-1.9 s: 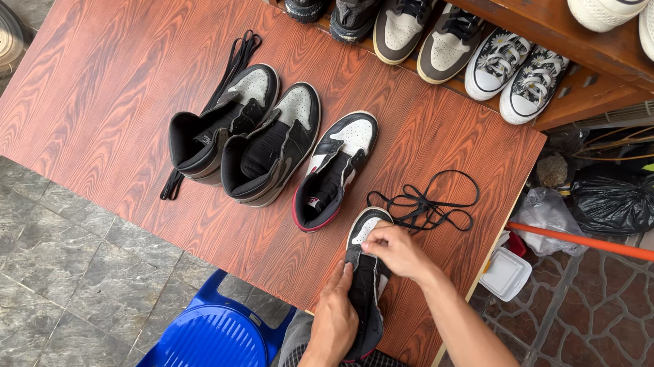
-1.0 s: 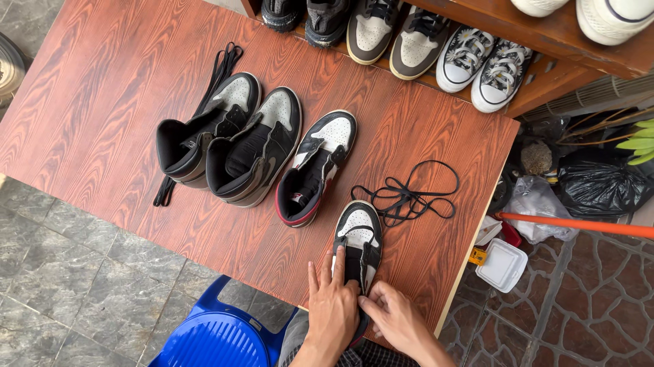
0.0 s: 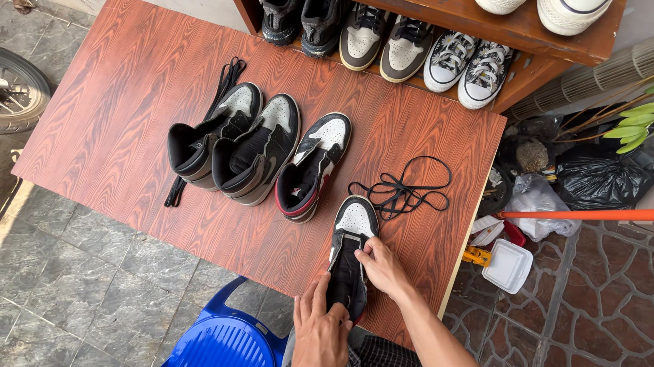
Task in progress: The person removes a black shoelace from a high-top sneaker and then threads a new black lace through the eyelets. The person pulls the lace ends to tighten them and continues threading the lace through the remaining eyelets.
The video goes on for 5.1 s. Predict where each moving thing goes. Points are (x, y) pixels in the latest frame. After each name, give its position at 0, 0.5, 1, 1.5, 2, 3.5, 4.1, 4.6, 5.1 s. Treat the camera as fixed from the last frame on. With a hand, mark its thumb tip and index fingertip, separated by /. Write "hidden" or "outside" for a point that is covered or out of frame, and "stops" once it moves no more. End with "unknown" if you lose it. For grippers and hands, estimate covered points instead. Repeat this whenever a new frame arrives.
black shoelace: (345, 270) (339, 279) (334, 291) (336, 343) outside outside outside outside outside
left hand: (347, 327)/(345, 319) (336, 317)/(333, 324) (330, 333)/(323, 346) outside outside outside outside outside outside
right hand: (358, 251)/(368, 256) (357, 251)/(366, 255) (380, 271)/(379, 274) (365, 343)/(348, 343) outside outside outside outside outside

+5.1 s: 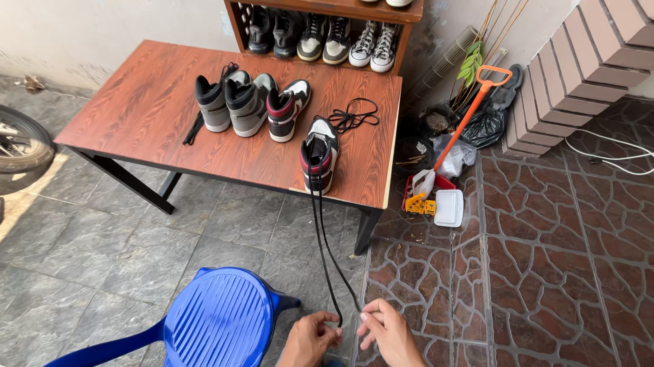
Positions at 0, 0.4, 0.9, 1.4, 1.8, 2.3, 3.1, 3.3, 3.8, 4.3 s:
black, white and red high-top sneaker: (320, 155) (320, 155) (320, 155) (312, 166) (311, 163) (309, 158) (308, 160) (308, 159) (312, 156) (312, 154)
black shoelace: (324, 245) (308, 206) (305, 156) (311, 165) (310, 158) stops
left hand: (338, 331)/(336, 323) (323, 250)/(323, 246) (289, 140)/(290, 145) (317, 153)/(310, 154) (308, 148)/(305, 151) (303, 143)/(300, 144) (296, 171)/(292, 163) (296, 172)/(292, 163) (303, 172)/(297, 156) (309, 168)/(304, 161)
right hand: (364, 314)/(364, 314) (355, 259)/(353, 260) (326, 178)/(329, 179) (319, 167)/(321, 164) (326, 167)/(328, 164) (317, 164)/(325, 158) (306, 164)/(308, 168) (311, 167)/(312, 171) (309, 162)/(312, 166) (307, 163)/(310, 167)

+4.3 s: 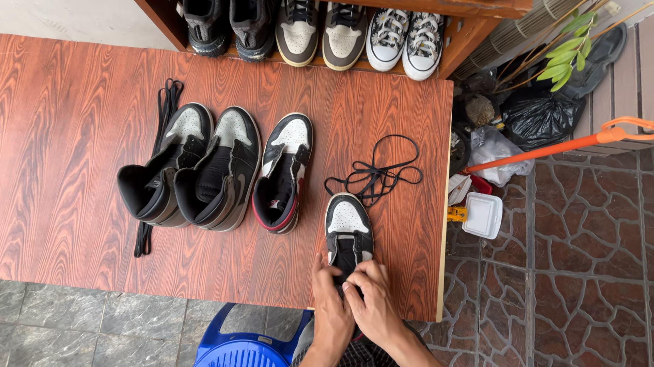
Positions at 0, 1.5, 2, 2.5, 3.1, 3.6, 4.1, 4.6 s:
black, white and red high-top sneaker: (348, 257) (351, 260) (355, 265) (348, 268) (354, 272) stops
black shoelace: (346, 263) (351, 262) (353, 267) (348, 271) (352, 293) (365, 351) outside outside
left hand: (347, 284)/(337, 267) (349, 279)/(342, 280) (352, 285)/(349, 284) (351, 294)/(345, 293) (347, 337)/(342, 338) outside outside outside
right hand: (345, 285)/(350, 286) (361, 304)/(361, 301) (359, 301)/(365, 308) (358, 291)/(356, 299) (366, 343)/(373, 341) outside outside outside

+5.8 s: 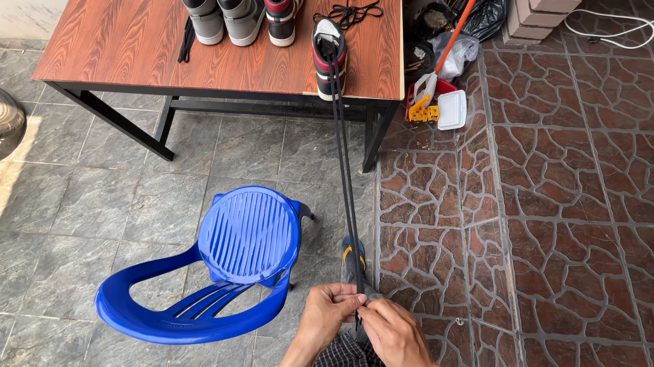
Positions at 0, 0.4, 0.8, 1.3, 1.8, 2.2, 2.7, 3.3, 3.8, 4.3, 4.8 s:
black shoelace: (345, 178) (345, 178) (344, 178) (340, 181) (343, 179) (343, 178) (344, 177) (343, 175) (336, 183) (345, 185) (340, 150)
left hand: (361, 297)/(361, 293) (358, 303)/(357, 294) (361, 312)/(359, 305) (358, 317)/(355, 313) (358, 315)/(360, 323) (349, 303)/(353, 321) (352, 276)/(355, 272) (356, 294)/(356, 304) (350, 304)/(346, 317) (355, 309)/(351, 310) (352, 221)/(347, 213)
right hand: (365, 323)/(363, 309) (374, 305)/(370, 296) (356, 293)/(356, 298) (353, 303)/(355, 307) (351, 296)/(352, 311) (354, 295)/(348, 305) (356, 295)/(350, 307) (353, 307)/(349, 316) (354, 322)/(359, 322) (366, 283)/(370, 284) (400, 221)/(400, 222)

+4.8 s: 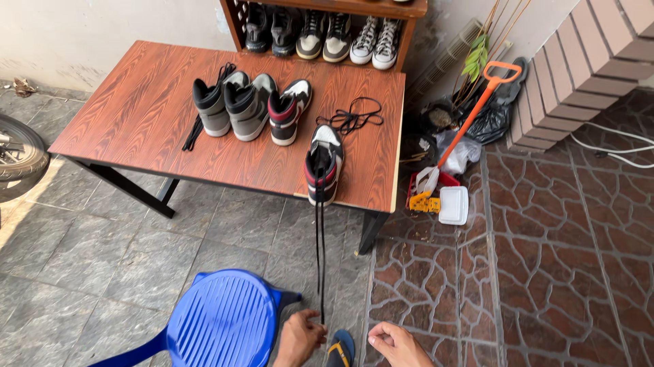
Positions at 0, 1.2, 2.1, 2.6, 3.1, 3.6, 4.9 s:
black, white and red high-top sneaker: (324, 165) (316, 154) (320, 169) (316, 161) stops
black shoelace: (321, 243) (314, 182) (320, 163) (321, 158) (318, 167) stops
left hand: (320, 327)/(318, 314) (309, 171)/(299, 159) (312, 182)/(313, 166) (312, 181)/(312, 165) (312, 184)/(311, 168) (313, 183)/(310, 167) (318, 176)/(311, 164)
right hand: (370, 338)/(371, 337) (341, 180)/(341, 184) (319, 166)/(323, 169) (325, 157)/(327, 161) (321, 177)/(330, 175) (318, 181)/(327, 183) (320, 187)/(324, 189)

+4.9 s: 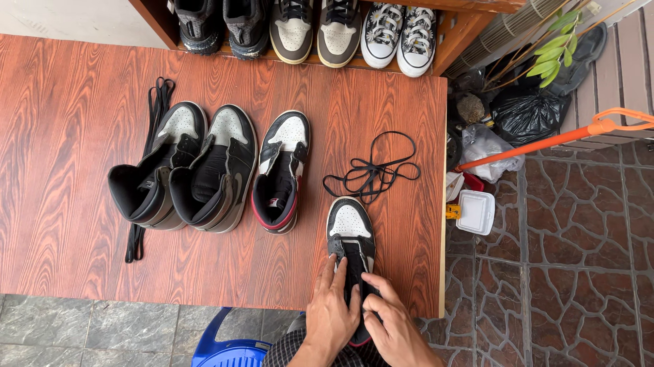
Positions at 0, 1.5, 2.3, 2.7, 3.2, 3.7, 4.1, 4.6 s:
black shoelace: (354, 270) outside outside outside outside outside outside outside
left hand: (355, 288)/(340, 259) outside outside outside outside outside outside outside
right hand: (364, 314)/(369, 316) outside outside outside outside outside outside outside

